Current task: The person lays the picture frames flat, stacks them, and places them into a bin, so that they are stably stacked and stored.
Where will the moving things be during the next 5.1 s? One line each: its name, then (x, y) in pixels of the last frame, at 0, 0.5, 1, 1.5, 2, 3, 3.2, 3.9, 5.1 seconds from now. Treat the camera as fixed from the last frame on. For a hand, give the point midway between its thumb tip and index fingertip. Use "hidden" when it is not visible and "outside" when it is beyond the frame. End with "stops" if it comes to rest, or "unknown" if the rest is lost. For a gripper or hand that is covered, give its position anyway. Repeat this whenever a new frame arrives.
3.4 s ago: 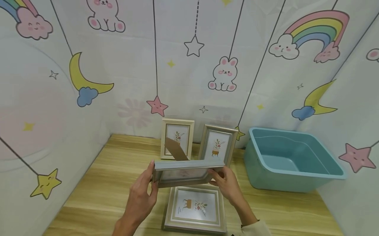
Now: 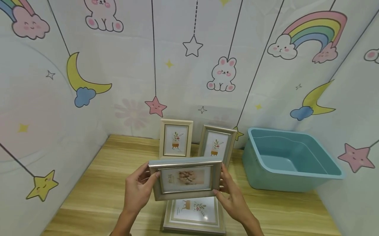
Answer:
silver picture frame with pink flower print: (187, 178) (187, 183) (189, 181) (191, 184) (194, 193) (195, 200) stops
left hand: (155, 166) (157, 164) (158, 165) (160, 171) (164, 185) (168, 192) (168, 194) (168, 195) (197, 146)
right hand: (214, 176) (213, 179) (214, 181) (215, 184) (217, 192) (217, 197) (217, 199) (217, 201) (230, 142)

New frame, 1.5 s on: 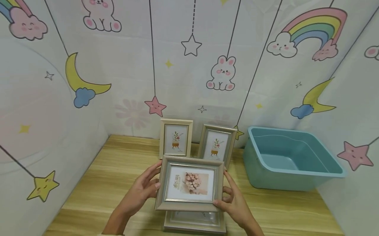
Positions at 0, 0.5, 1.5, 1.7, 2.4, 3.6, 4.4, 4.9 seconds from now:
silver picture frame with pink flower print: (191, 184) (194, 192) (196, 199) stops
left hand: (159, 171) (164, 185) (168, 192) (168, 193) (168, 194) (196, 145) (199, 144) (200, 145)
right hand: (215, 183) (217, 191) (218, 197) (218, 199) (217, 200) (230, 141) (229, 134) (232, 135)

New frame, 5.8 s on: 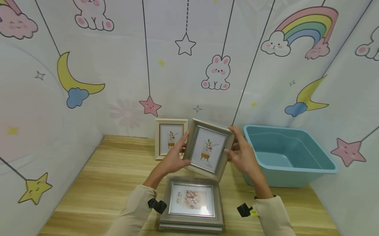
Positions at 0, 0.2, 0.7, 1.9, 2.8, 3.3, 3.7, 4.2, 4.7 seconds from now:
silver picture frame with deer print: (208, 150) (208, 153) (205, 155) (201, 156) (196, 167) (197, 174) (199, 176) (199, 177) (203, 184)
left hand: (186, 145) (186, 150) (177, 158) (171, 171) (163, 172) (164, 174) (164, 174) (169, 171) (178, 170)
right hand: (223, 139) (223, 143) (224, 148) (223, 155) (222, 166) (219, 162) (219, 165) (219, 174) (221, 184)

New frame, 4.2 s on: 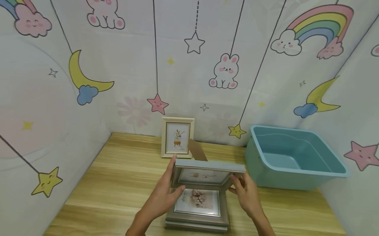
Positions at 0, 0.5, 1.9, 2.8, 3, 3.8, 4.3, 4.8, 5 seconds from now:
silver picture frame with deer print: (205, 175) (210, 182) (214, 190) (214, 185) (213, 184) (207, 177) (204, 174) (202, 175) (202, 176)
left hand: (177, 168) (186, 167) (190, 180) (178, 184) (177, 181) (174, 168) (171, 161) stops
right hand: (226, 173) (228, 183) (238, 186) (239, 184) (238, 182) (238, 176) (233, 172) (229, 174) (228, 176)

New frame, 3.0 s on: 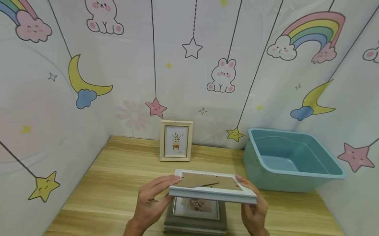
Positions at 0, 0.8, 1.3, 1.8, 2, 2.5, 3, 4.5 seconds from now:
silver picture frame with deer print: (211, 186) (206, 180) (203, 177) (201, 178) (200, 179) (199, 182) (199, 190) (198, 198)
left hand: (175, 184) (173, 171) (170, 164) (169, 162) (169, 162) (168, 163) (169, 173) (171, 184)
right hand: (236, 185) (236, 178) (231, 174) (227, 177) (226, 178) (225, 181) (224, 186) (221, 195)

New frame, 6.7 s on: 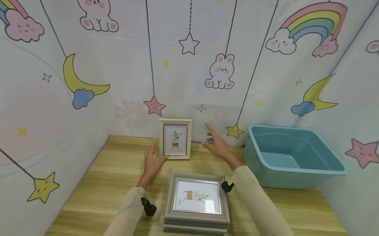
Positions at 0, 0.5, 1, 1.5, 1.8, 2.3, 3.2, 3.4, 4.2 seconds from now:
cream picture frame with deer print: (175, 139) (176, 138) (175, 140) (173, 140) (172, 130) (177, 132) (187, 143) (191, 148) (196, 163)
left hand: (159, 149) (161, 147) (161, 149) (158, 147) (156, 139) (150, 143) (159, 159) (162, 162) (164, 166)
right hand: (200, 133) (186, 123) (185, 127) (183, 126) (184, 120) (193, 125) (210, 141) (214, 147) (221, 163)

